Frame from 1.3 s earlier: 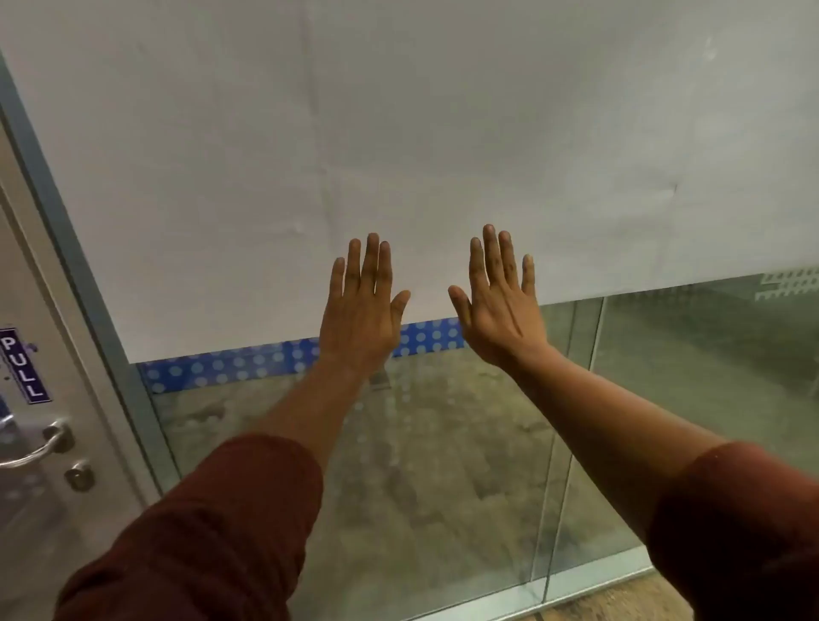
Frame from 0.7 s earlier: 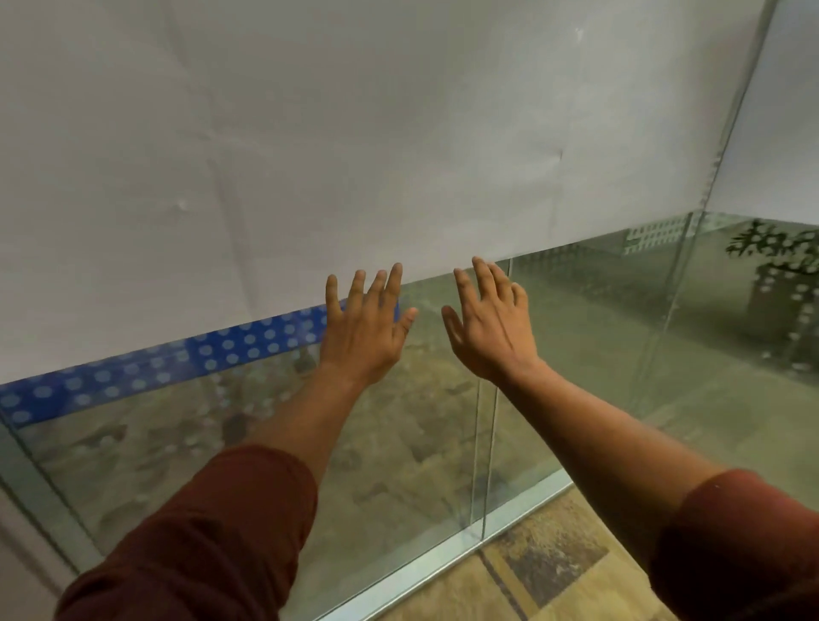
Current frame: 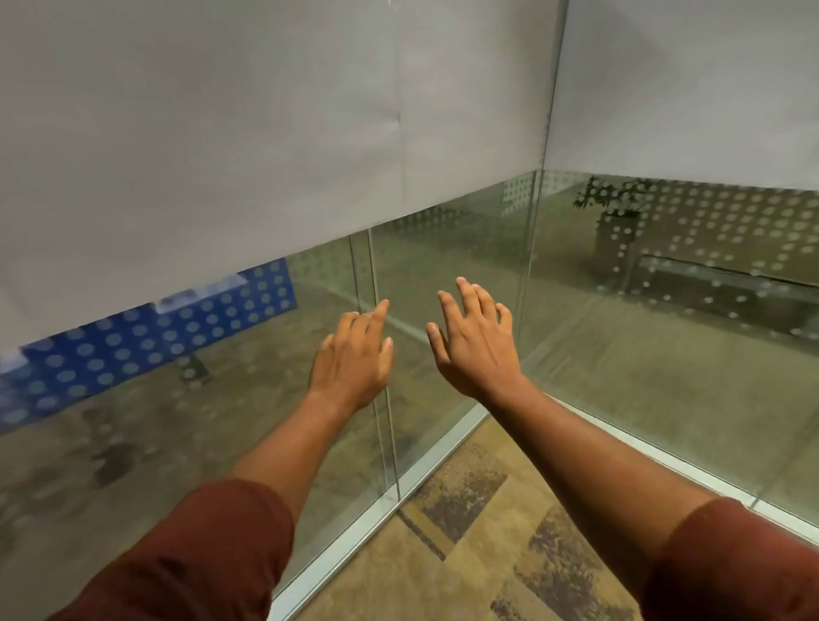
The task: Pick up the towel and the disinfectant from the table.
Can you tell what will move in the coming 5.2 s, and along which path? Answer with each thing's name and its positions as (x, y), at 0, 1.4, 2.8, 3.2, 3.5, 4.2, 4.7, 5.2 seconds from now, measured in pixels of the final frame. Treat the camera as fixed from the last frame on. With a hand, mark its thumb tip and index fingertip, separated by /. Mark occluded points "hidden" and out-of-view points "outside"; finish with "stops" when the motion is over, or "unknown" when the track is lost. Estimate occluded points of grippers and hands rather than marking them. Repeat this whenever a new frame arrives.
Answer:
left hand: (389, 344)/(381, 304) (778, 545)/(786, 493) outside outside outside outside outside outside
right hand: (432, 325)/(445, 296) outside outside outside outside outside unknown

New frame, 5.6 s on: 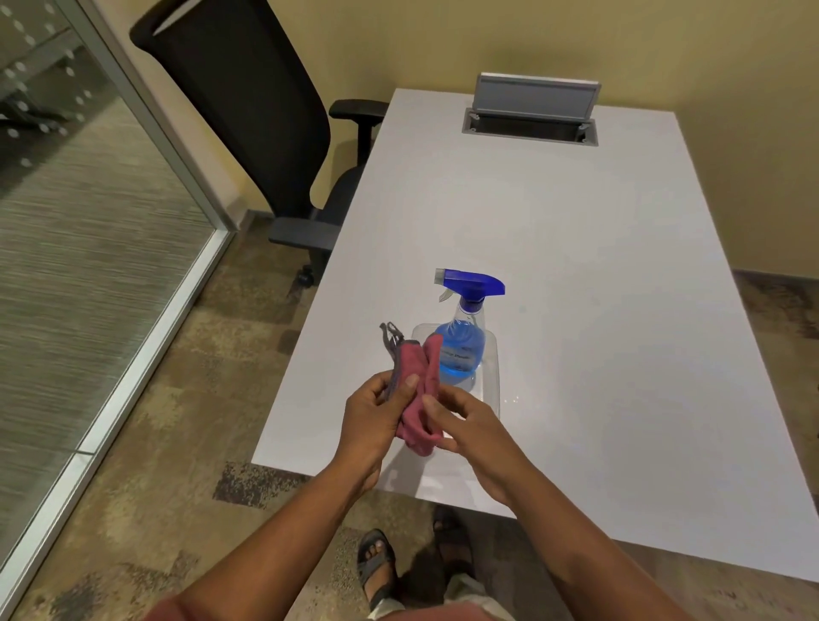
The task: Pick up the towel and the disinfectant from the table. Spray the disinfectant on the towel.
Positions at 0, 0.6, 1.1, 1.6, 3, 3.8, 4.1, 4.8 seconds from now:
pink towel with grey trim: (416, 391) (415, 399) (426, 372) (413, 377) (380, 346) (392, 342) (392, 342) (402, 347)
blue disinfectant spray bottle: (462, 329) (462, 329) (462, 329) (462, 329) (474, 335) (491, 408) (506, 436) (531, 454)
left hand: (417, 377)/(419, 376) (372, 396)/(379, 397) (417, 337)/(381, 303) (404, 370)/(424, 364) (362, 322)/(382, 318) (368, 317)/(389, 314) (368, 318)/(393, 316) (377, 324)/(398, 318)
right hand: (425, 394)/(420, 385) (452, 376)/(435, 372) (434, 343)/(422, 353) (427, 325)/(426, 323) (456, 286)/(462, 278) (450, 303)/(443, 321) (433, 318)/(441, 341) (469, 306)/(470, 333)

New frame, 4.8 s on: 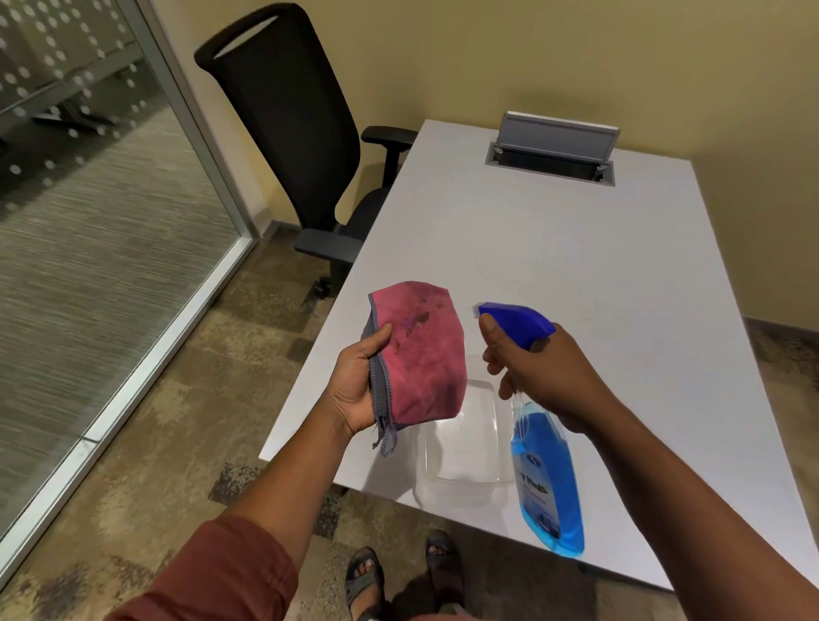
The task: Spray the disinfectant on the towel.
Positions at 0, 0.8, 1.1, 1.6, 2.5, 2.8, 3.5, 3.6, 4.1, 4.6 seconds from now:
pink towel with grey trim: (417, 355) (409, 350) (408, 349) (408, 352) (380, 361) (371, 372) (379, 381) stops
blue disinfectant spray bottle: (540, 442) (507, 447) (532, 459) (522, 435) (483, 352) (472, 354) (467, 360) (467, 359) (468, 347) (468, 347)
clear plastic container: (466, 439) (466, 439) (466, 439) (466, 439) (466, 439) (466, 439) (466, 439) (466, 439) (466, 426) (459, 409)
left hand: (396, 330)/(415, 327) (395, 325)/(415, 327) (389, 325)/(409, 322) (391, 330)/(407, 325) (366, 338)/(387, 334) (353, 351)/(375, 344) (366, 361)/(383, 354) (366, 359)/(385, 353) (362, 357)/(384, 352) (354, 360)/(378, 355)
right hand: (488, 316)/(485, 344) (444, 327)/(450, 357) (478, 327)/(472, 352) (472, 302)/(465, 335) (464, 316)/(466, 297) (458, 301)/(458, 313) (465, 308)/(459, 324) (463, 326)/(459, 321) (494, 388)/(505, 388) (507, 375)/(503, 391)

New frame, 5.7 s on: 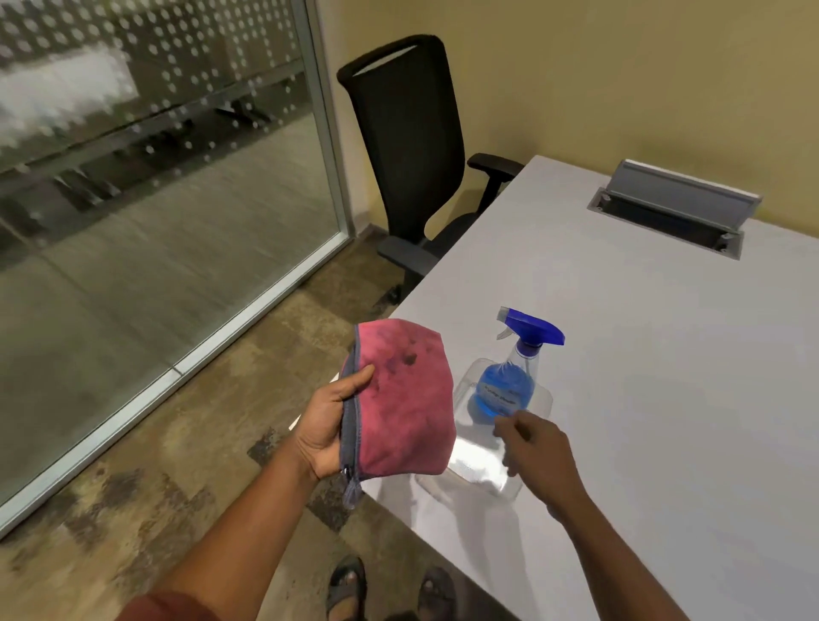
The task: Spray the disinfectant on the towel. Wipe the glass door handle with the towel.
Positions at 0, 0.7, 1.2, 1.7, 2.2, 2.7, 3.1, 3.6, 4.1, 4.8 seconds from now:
pink towel with grey trim: (401, 399) (302, 509) outside outside hidden hidden hidden hidden hidden hidden
left hand: (382, 374)/(405, 370) (258, 482)/(298, 469) outside outside unknown
right hand: (499, 420)/(498, 440) (320, 444)/(300, 449) outside/(176, 607) outside unknown

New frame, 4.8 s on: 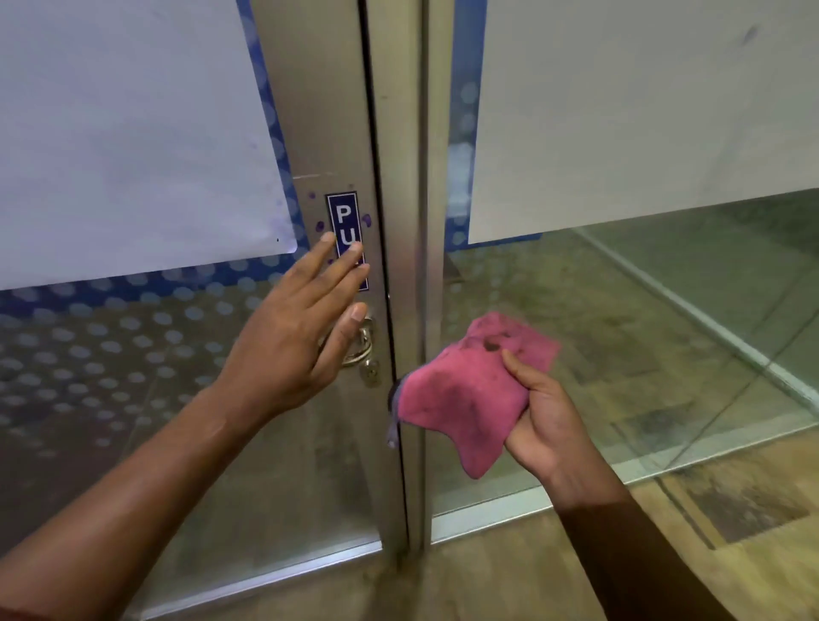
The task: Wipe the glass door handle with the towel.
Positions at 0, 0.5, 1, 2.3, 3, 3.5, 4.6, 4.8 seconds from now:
pink towel with grey trim: (471, 391) (450, 382) (467, 373) (350, 300) (317, 248) (322, 260) (344, 247) (349, 243)
left hand: (360, 304)/(359, 259) (271, 245)/(283, 189) (244, 252)/(254, 182) (216, 213)/(239, 148) (240, 219)/(265, 158) (233, 236)/(275, 187) (229, 236)/(274, 189) (236, 237)/(276, 194)
right hand: (496, 352)/(478, 340) (460, 350)/(461, 336) (471, 317)/(475, 323) (354, 269)/(362, 262) (320, 236)/(314, 215) (328, 263)/(324, 237) (356, 231)/(356, 213) (364, 236)/(361, 215)

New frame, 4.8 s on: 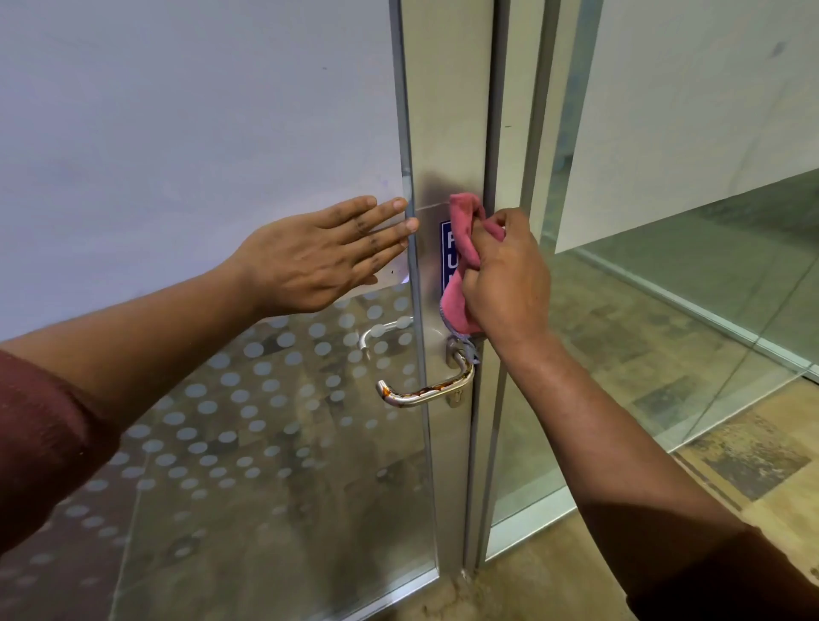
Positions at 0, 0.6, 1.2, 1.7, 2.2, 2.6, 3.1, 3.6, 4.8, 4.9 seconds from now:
pink towel with grey trim: (463, 266) (463, 287) (468, 297) (455, 343) (440, 350) (432, 340) (444, 269) (498, 299) (485, 361) (489, 356)
right hand: (482, 257)/(472, 238) (474, 254)/(477, 257) (475, 268)/(471, 257) (472, 308)/(468, 319) (463, 313)/(449, 313) (458, 307)/(445, 307) (471, 241)/(462, 243) (503, 260)/(492, 263) (484, 317)/(477, 322) (489, 310)/(485, 316)

